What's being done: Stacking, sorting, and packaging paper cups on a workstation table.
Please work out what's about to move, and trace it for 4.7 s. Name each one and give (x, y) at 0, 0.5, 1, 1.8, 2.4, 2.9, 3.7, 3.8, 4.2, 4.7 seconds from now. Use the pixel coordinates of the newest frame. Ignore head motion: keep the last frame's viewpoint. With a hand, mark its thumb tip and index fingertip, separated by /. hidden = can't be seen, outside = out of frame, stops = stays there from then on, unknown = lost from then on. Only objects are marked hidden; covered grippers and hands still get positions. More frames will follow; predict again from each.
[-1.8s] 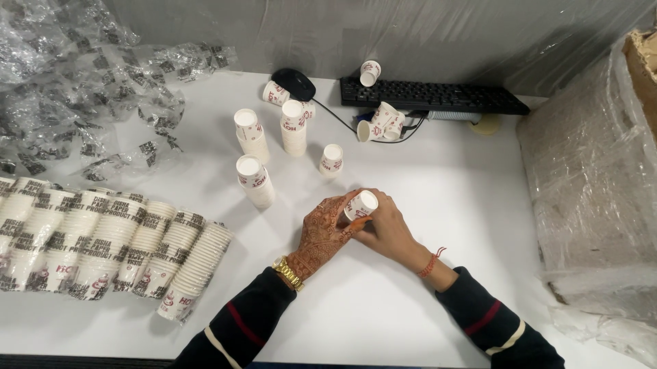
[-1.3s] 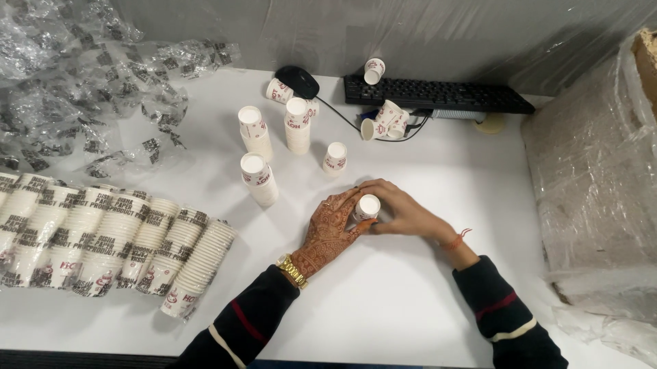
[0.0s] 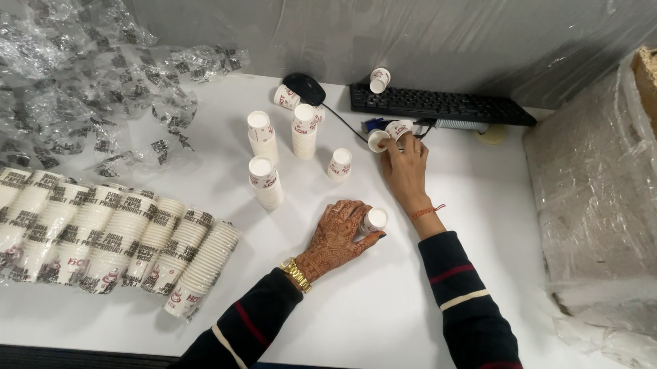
white printed paper cup: (378, 140) (376, 143) (390, 140) (389, 135) (370, 174) (350, 187) (349, 195) (349, 196) (345, 205) (351, 209)
white printed paper cup: (398, 129) (394, 129) (382, 135) (380, 137) hidden hidden (369, 192) stops
white printed paper cup: (407, 126) (404, 124) (411, 126) (420, 130) (396, 154) (374, 176) (372, 165) stops
left hand: (379, 237)/(369, 211) (379, 238)/(369, 211) (378, 239)/(368, 212) (379, 240)/(368, 212) (367, 217)/(352, 183) (350, 211)/(353, 190) (348, 214)/(346, 201) (348, 212)/(346, 203) (349, 211)/(338, 207) (362, 222)/(340, 199)
right hand: (384, 155)/(383, 144) (385, 152)/(380, 142) (394, 146)/(393, 140) (393, 149)/(392, 142) (379, 183)/(377, 181) (362, 194)/(362, 187) (357, 199)/(363, 183) (358, 199)/(363, 183) (359, 192)/(365, 182) (356, 195)/(363, 176)

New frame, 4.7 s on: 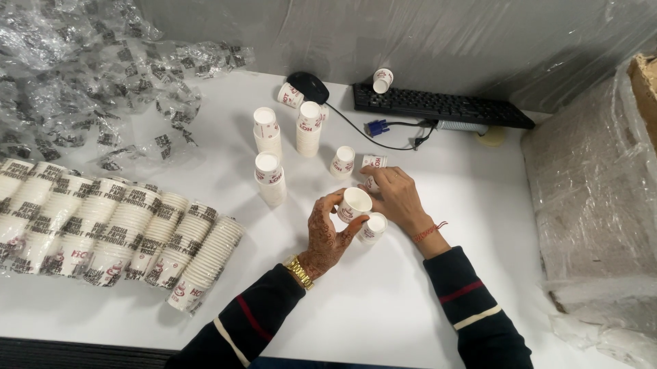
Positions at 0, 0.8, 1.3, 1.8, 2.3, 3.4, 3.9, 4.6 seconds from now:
growing stack of upside-down paper cups: (373, 228) (373, 228) (368, 240) (374, 238) (371, 220) (368, 229) stops
white printed paper cup: (353, 204) (372, 223) (374, 228) (375, 235) (371, 217) hidden hidden hidden
white printed paper cup: (369, 184) (370, 182) (368, 182) (368, 182) (369, 173) (352, 191) (350, 189) (348, 213)
white printed paper cup: (374, 162) (374, 162) (374, 162) (374, 162) (379, 149) (362, 170) (357, 170) (357, 168)
left hand: (364, 218)/(342, 194) (383, 235)/(372, 208) (381, 242)/(376, 214) (384, 248)/(378, 222) (384, 235)/(373, 204) (355, 203)/(348, 175) (357, 202)/(346, 178) (353, 221)/(341, 201)
right hand: (357, 191)/(364, 172) (356, 188)/(362, 173) (358, 186)/(363, 174) (358, 186)/(362, 174) (358, 184)/(366, 163) (356, 198)/(355, 176) (353, 202)/(353, 176) (356, 182)/(363, 156)

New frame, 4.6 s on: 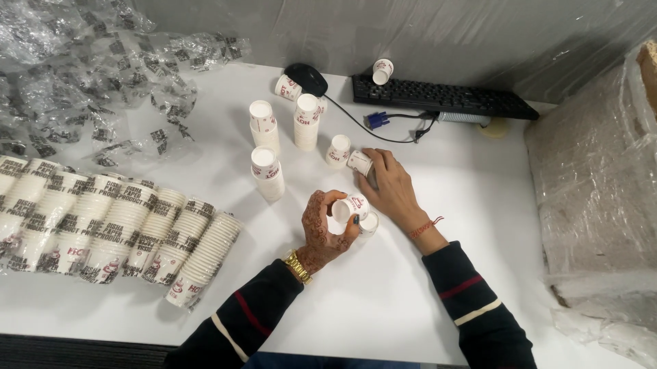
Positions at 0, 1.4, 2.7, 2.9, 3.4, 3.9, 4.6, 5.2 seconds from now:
growing stack of upside-down paper cups: (365, 224) (365, 224) (365, 224) (365, 224) (370, 225) (374, 226) (367, 205) (365, 213)
white printed paper cup: (350, 208) (372, 225) hidden hidden hidden hidden hidden hidden
white printed paper cup: hidden (355, 183) (355, 182) (353, 186) (370, 230) (378, 222) (368, 203) hidden
white printed paper cup: (359, 162) (362, 177) (374, 179) (369, 174) (361, 173) (360, 173) (376, 170) (374, 198)
left hand: (356, 216)/(343, 196) (354, 199)/(351, 171) (358, 194)/(348, 175) (355, 195)/(345, 177) (385, 244)/(368, 213) (389, 242)/(381, 214) (381, 219)/(366, 190) (377, 223)/(364, 200)
right hand: (358, 176)/(366, 150) (360, 181)/(361, 169) (384, 169)/(375, 171) (375, 169)/(376, 165) (356, 178)/(366, 160) (353, 180)/(364, 160) (383, 165)/(377, 160) (379, 221)/(360, 187)

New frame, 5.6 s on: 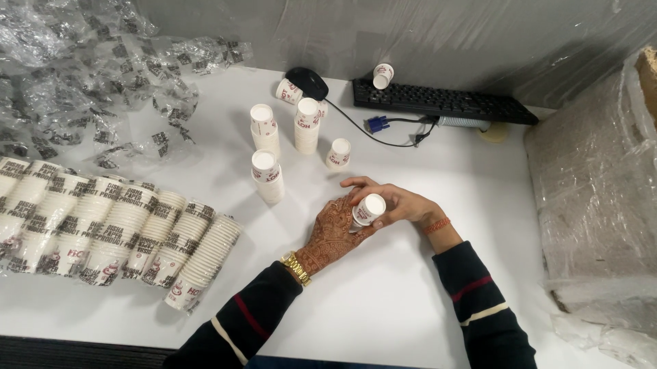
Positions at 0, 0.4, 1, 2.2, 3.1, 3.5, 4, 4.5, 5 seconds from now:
growing stack of upside-down paper cups: (362, 217) (365, 213) (366, 211) (367, 216) (367, 216) (367, 216) (362, 222) (357, 228) (357, 230)
short stack of paper cups: (338, 154) (338, 154) (338, 154) (342, 175) (358, 142) (351, 148) (349, 148) (340, 146) (342, 141)
white printed paper cup: hidden hidden hidden (326, 173) (341, 191) (349, 202) (368, 213) stops
left hand: (373, 229)/(362, 199) (380, 230)/(364, 198) (379, 227)/(364, 201) (335, 188)/(321, 161) (347, 202)/(327, 180) (354, 212)/(337, 188) (374, 227)/(362, 199) stops
right hand: (376, 231)/(353, 206) (383, 163)/(364, 167) (350, 168)/(356, 146) (335, 191)/(338, 160) (364, 148)/(375, 142) (348, 164)/(366, 152) (347, 164)/(363, 151) (341, 167)/(353, 148) (356, 154)/(360, 145)

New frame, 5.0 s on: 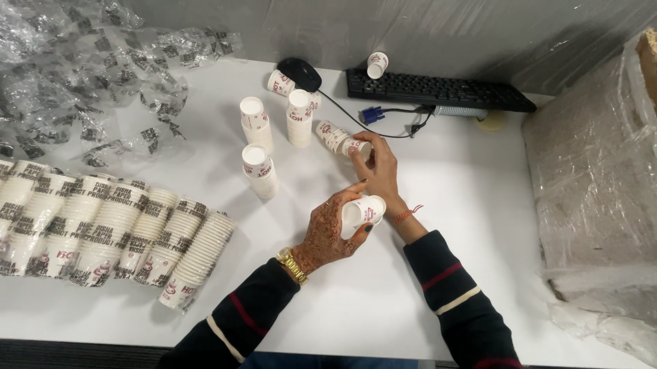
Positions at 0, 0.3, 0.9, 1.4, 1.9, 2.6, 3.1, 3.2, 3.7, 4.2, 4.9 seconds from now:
growing stack of upside-down paper cups: (352, 227) (359, 224) (369, 212) (356, 190) (352, 198) (355, 193) stops
white printed paper cup: (364, 211) (369, 212) (373, 208) (358, 186) hidden hidden hidden hidden hidden hidden hidden
white printed paper cup: (355, 149) (338, 160) (337, 161) (358, 158) (362, 180) (358, 189) hidden hidden hidden hidden hidden
left hand: (372, 225)/(360, 195) (377, 229)/(368, 196) (376, 227)/(368, 196) (365, 203)/(349, 177) (365, 206)/(348, 180) (368, 207)/(351, 184) (368, 209)/(351, 184) (368, 210)/(351, 184) (371, 212)/(353, 185) stops
right hand: (351, 149)/(355, 139) (334, 169)/(338, 149) (332, 170)/(339, 145) (362, 159)/(357, 149) (372, 187)/(361, 164) (373, 154)/(349, 144) (360, 145)/(348, 133) (364, 142)/(350, 134) (367, 141)/(360, 132) (356, 147)/(356, 137) (358, 145)/(364, 132)

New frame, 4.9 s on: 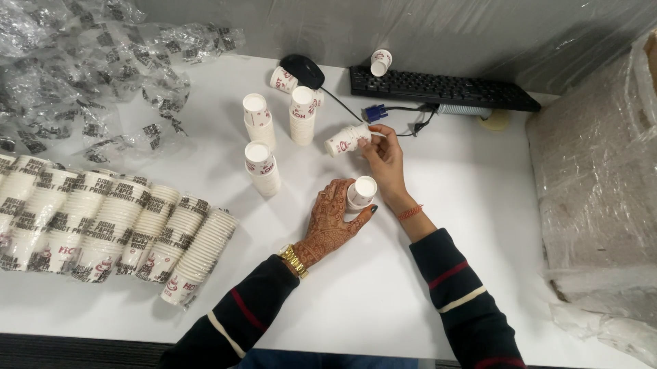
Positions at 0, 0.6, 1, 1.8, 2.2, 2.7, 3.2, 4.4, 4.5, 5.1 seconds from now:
short stack of paper cups: (342, 144) (330, 147) (330, 147) (330, 147) (330, 147) (330, 147) (330, 147) (330, 147) (330, 147) (320, 139)
white printed paper cup: (363, 134) (376, 136) (374, 139) (365, 162) (363, 167) (371, 156) (367, 182) (366, 192) stops
right hand: (361, 142)/(368, 129) (372, 135)/(372, 138) (385, 130)/(373, 135) (372, 146)/(363, 147) (367, 165)/(364, 158) (389, 144)/(371, 146) (381, 191)/(370, 172) (359, 148)/(353, 134) (360, 148)/(352, 137) (359, 147)/(347, 138)

